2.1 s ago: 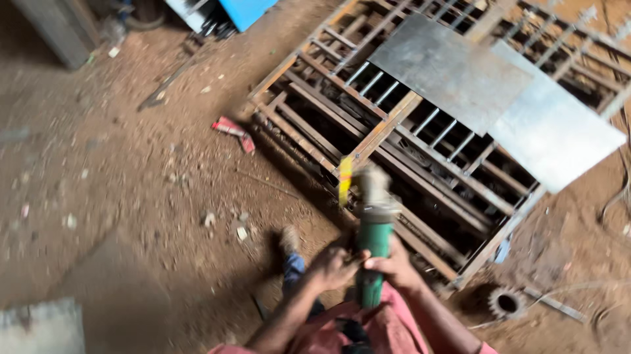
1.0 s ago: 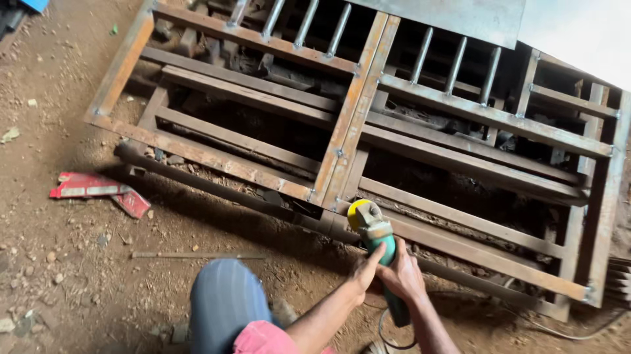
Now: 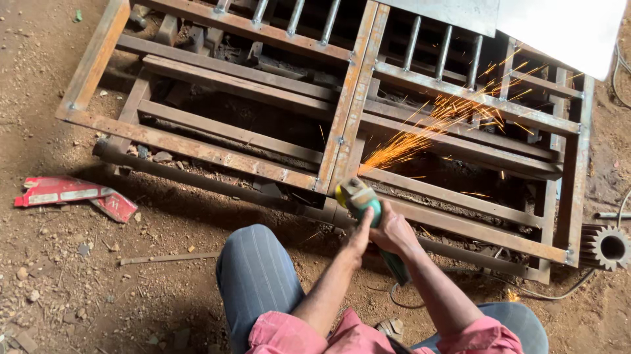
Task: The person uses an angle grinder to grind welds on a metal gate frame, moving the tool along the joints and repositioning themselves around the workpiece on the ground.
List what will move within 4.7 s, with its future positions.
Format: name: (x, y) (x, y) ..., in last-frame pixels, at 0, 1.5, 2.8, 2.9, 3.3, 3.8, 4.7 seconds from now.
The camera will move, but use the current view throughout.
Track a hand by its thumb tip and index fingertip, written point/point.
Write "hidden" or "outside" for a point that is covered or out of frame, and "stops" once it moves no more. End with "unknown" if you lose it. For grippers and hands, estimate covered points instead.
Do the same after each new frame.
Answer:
green angle grinder with yellow disc: (369, 213) (349, 199) (346, 183) (345, 182) (343, 181) (345, 182) (346, 202)
left hand: (367, 209)/(359, 218) (347, 198)/(347, 197) (344, 187)/(354, 184) (343, 187)/(352, 183) (340, 186)/(347, 183) (340, 181)/(352, 184) (344, 203)/(351, 205)
right hand: (364, 226)/(381, 204) (344, 210)/(358, 189) (346, 195)/(353, 169) (346, 195)/(353, 169) (345, 196)/(352, 169) (344, 192)/(356, 169) (344, 210)/(355, 188)

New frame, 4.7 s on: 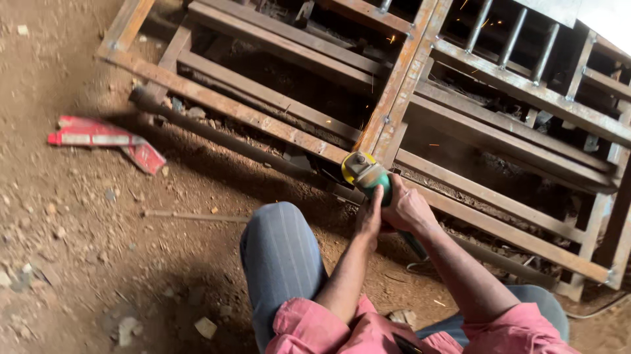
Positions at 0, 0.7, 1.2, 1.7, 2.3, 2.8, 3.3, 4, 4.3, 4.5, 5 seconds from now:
green angle grinder with yellow disc: (378, 188) (507, 279) outside outside outside outside (628, 328) (585, 330) (563, 296) (559, 293) (553, 293)
left hand: (377, 189)/(380, 191) (507, 279)/(483, 292) outside/(607, 328) outside outside outside/(621, 343) outside/(613, 339) (588, 338)/(540, 310) (581, 315)/(535, 282) (577, 315)/(537, 277) (554, 296)/(521, 282)
right hand: (375, 196)/(389, 174) (497, 281)/(528, 276) outside outside outside outside outside (582, 323)/(571, 328) (558, 293)/(532, 282) (548, 287)/(525, 275) (548, 283)/(545, 293)

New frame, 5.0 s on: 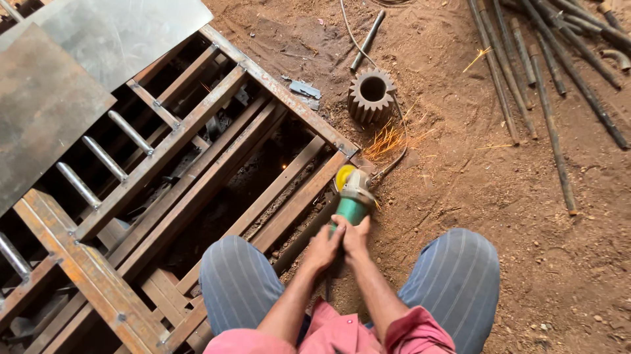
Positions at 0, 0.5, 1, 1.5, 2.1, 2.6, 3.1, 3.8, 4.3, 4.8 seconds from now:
green angle grinder with yellow disc: (349, 211) (380, 178) (379, 172) (380, 165) (381, 165) (355, 91) (295, 62) (286, 74) (222, 125) (224, 119)
left hand: (343, 222)/(336, 227) (382, 177)/(395, 191) (382, 169)/(386, 180) (380, 162)/(383, 175) (380, 162)/(388, 168) (361, 176)/(355, 168) (259, 191)/(265, 182) (232, 184)/(231, 178) (257, 126)/(228, 135) (262, 129)/(239, 135)
right hand: (335, 218)/(352, 212) (382, 185)/(388, 163) (374, 177)/(387, 158) (371, 174)/(390, 155) (375, 173)/(393, 156) (345, 107)/(358, 76) (289, 78)/(305, 49) (280, 89)/(288, 56) (229, 139)/(236, 104) (228, 138)/(237, 108)

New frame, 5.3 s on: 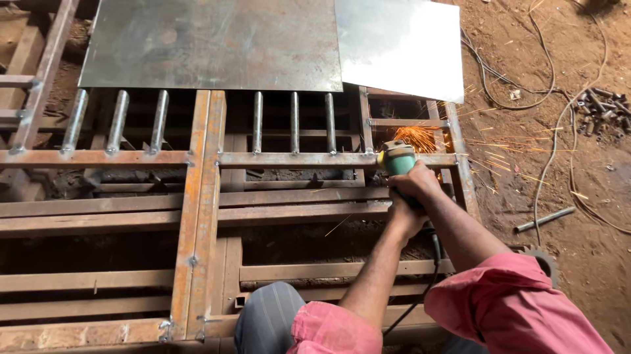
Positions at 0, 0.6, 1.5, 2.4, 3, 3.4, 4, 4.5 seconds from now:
green angle grinder with yellow disc: (401, 167) (395, 163) (366, 167) (358, 168) (331, 168) (330, 165) (327, 163) (325, 162)
left hand: (436, 211)/(404, 186) (429, 206)/(397, 182) (405, 201)/(387, 191) (397, 205)/(369, 192) (376, 196)/(349, 185) (374, 193)/(355, 182) (368, 193)/(351, 183) (370, 193)/(351, 178)
right hand: (388, 184)/(411, 168) (385, 177)/(410, 161) (360, 184)/(376, 169) (350, 186)/(375, 160) (331, 190)/(345, 163) (327, 185)/(347, 156) (326, 184)/(347, 158) (324, 183)/(345, 151)

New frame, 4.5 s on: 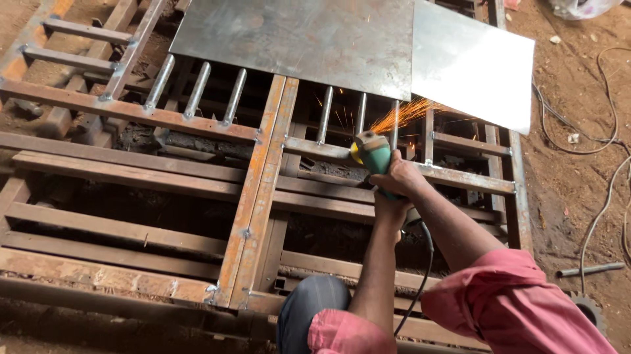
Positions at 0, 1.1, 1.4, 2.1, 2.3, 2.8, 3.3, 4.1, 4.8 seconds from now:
green angle grinder with yellow disc: (378, 161) (350, 161) (346, 158) (317, 148) (305, 151) (316, 145) (312, 147) (316, 157) (307, 150)
left hand: (422, 198)/(401, 181) (396, 190)/(359, 184) (392, 185)/(364, 177) (361, 173)/(340, 161) (349, 172)/(335, 162) (358, 177)/(339, 161) (358, 172)/(329, 165) (364, 183)/(333, 176) (344, 172)/(328, 161)
right hand: (372, 182)/(397, 154) (347, 180)/(366, 151) (345, 180)/(365, 152) (317, 174)/(335, 142) (306, 170)/(326, 138) (313, 167)/(332, 137) (311, 170)/(327, 132) (316, 181)/(327, 140) (303, 172)/(321, 144)

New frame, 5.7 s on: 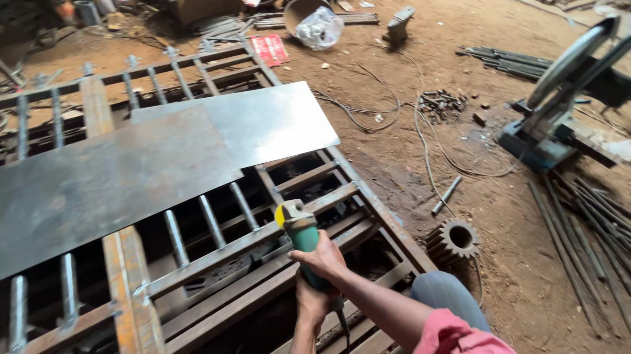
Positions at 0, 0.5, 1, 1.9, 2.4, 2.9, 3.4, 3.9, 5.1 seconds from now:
green angle grinder with yellow disc: (307, 241) (399, 304) outside outside outside outside (494, 240) (405, 228) (396, 227)
left hand: (343, 286)/(318, 264) (418, 350)/(379, 319) outside outside outside outside (567, 280)/(478, 279) (428, 233)/(411, 250) (435, 246)/(402, 256)
right hand: (291, 254)/(314, 233) (393, 300)/(409, 287) outside outside outside outside (484, 234)/(492, 222) (395, 230)/(411, 218) (389, 228)/(406, 221)

